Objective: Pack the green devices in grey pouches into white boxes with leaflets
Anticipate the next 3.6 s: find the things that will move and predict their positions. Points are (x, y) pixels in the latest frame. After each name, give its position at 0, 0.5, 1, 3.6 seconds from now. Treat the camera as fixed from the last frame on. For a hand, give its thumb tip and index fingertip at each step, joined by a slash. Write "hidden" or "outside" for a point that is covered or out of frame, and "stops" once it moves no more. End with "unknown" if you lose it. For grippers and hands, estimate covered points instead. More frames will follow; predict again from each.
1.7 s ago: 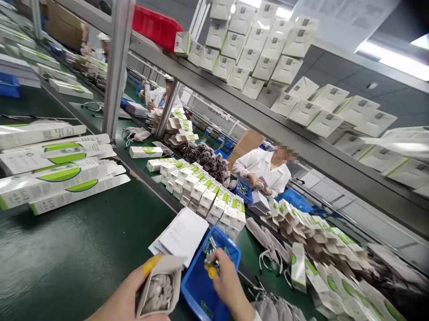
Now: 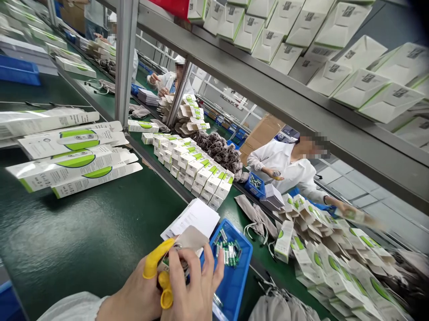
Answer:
white and green product box: (182, 253) (179, 262) (181, 263) (200, 167)
white and green product box: (284, 241) (284, 241) (284, 241) (238, 187)
left hand: (176, 277)/(187, 258) (178, 272)/(181, 237) (179, 272)/(182, 228) (199, 174)/(195, 180)
right hand: (180, 272)/(169, 256) (204, 260)/(212, 236) (185, 255)/(191, 237) (233, 200)/(239, 197)

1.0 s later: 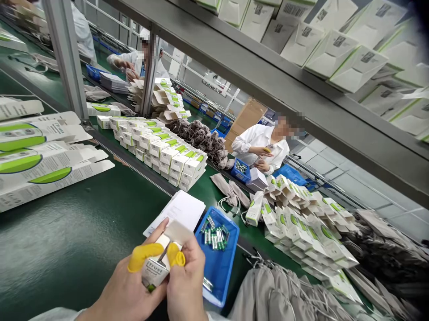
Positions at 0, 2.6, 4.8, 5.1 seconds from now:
white and green product box: (161, 261) (180, 157) hidden hidden
white and green product box: (255, 208) (223, 176) hidden hidden
left hand: (162, 269)/(162, 225) (178, 165)/(176, 172) unknown
right hand: (163, 253)/(169, 233) (220, 187)/(225, 184) (285, 210)/(284, 206) (265, 205)/(259, 207)

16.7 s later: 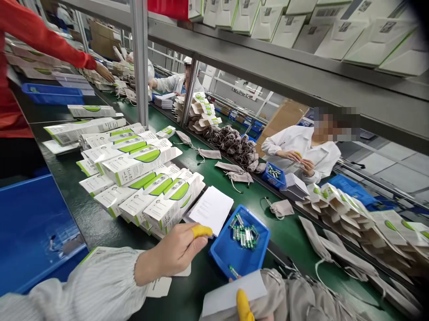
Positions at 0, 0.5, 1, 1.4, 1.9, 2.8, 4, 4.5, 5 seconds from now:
white and green product box: (160, 284) (126, 289) (213, 272) (216, 306) (218, 274) (201, 281) (209, 260) (208, 255) (213, 252)
grey drawstring pouch: hidden hidden hidden (295, 290) (247, 280) (200, 281) (213, 257) (213, 255) hidden
white folded leaflet: hidden hidden hidden (263, 280) (226, 275) hidden hidden hidden hidden
green battery pack: hidden hidden hidden hidden hidden (238, 230) (209, 269) (197, 265) hidden
left hand: (202, 241)/(208, 246) (152, 320)/(166, 278) (232, 312)/(230, 250) (235, 320)/(242, 264) (243, 311)/(246, 269) (202, 294)/(204, 257) (217, 282)/(216, 240) (209, 263)/(214, 238) (213, 263)/(213, 227)

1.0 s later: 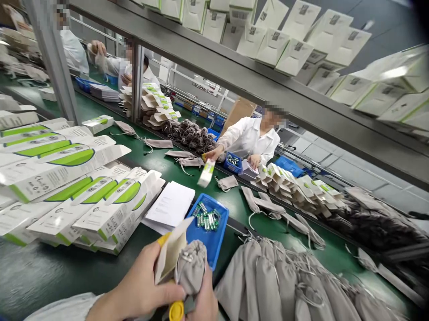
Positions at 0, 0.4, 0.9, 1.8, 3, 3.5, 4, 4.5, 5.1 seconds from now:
white and green product box: (168, 263) (171, 293) (174, 263) (165, 278) (169, 254) (167, 249) (172, 246) (173, 251) (167, 243)
grey drawstring pouch: hidden (235, 251) (197, 257) (163, 278) (171, 249) (170, 247) hidden hidden hidden
white folded leaflet: hidden (211, 252) (177, 260) hidden hidden hidden hidden hidden hidden
green battery pack: hidden hidden hidden (203, 218) (161, 261) (150, 263) hidden hidden hidden
left hand: (185, 291)/(188, 238) (192, 297)/(198, 246) (198, 286)/(201, 249) (164, 289)/(167, 254) (178, 272)/(172, 232) (167, 257)/(172, 231) (173, 255)/(169, 221) (181, 259)/(185, 236) (184, 232)/(167, 203)

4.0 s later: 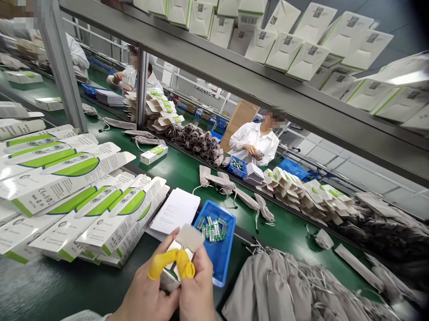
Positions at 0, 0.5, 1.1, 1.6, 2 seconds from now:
white and green product box: (178, 261) (179, 267) (172, 259) (227, 201) (217, 194)
left hand: (179, 272)/(175, 234) (187, 276)/(191, 250) (191, 248)/(173, 215) (192, 219)/(184, 212) (180, 208)/(177, 218)
right hand: (172, 258)/(181, 231) (175, 280)/(176, 254) (171, 297)/(192, 247) (227, 186)/(225, 189) (230, 180)/(232, 180)

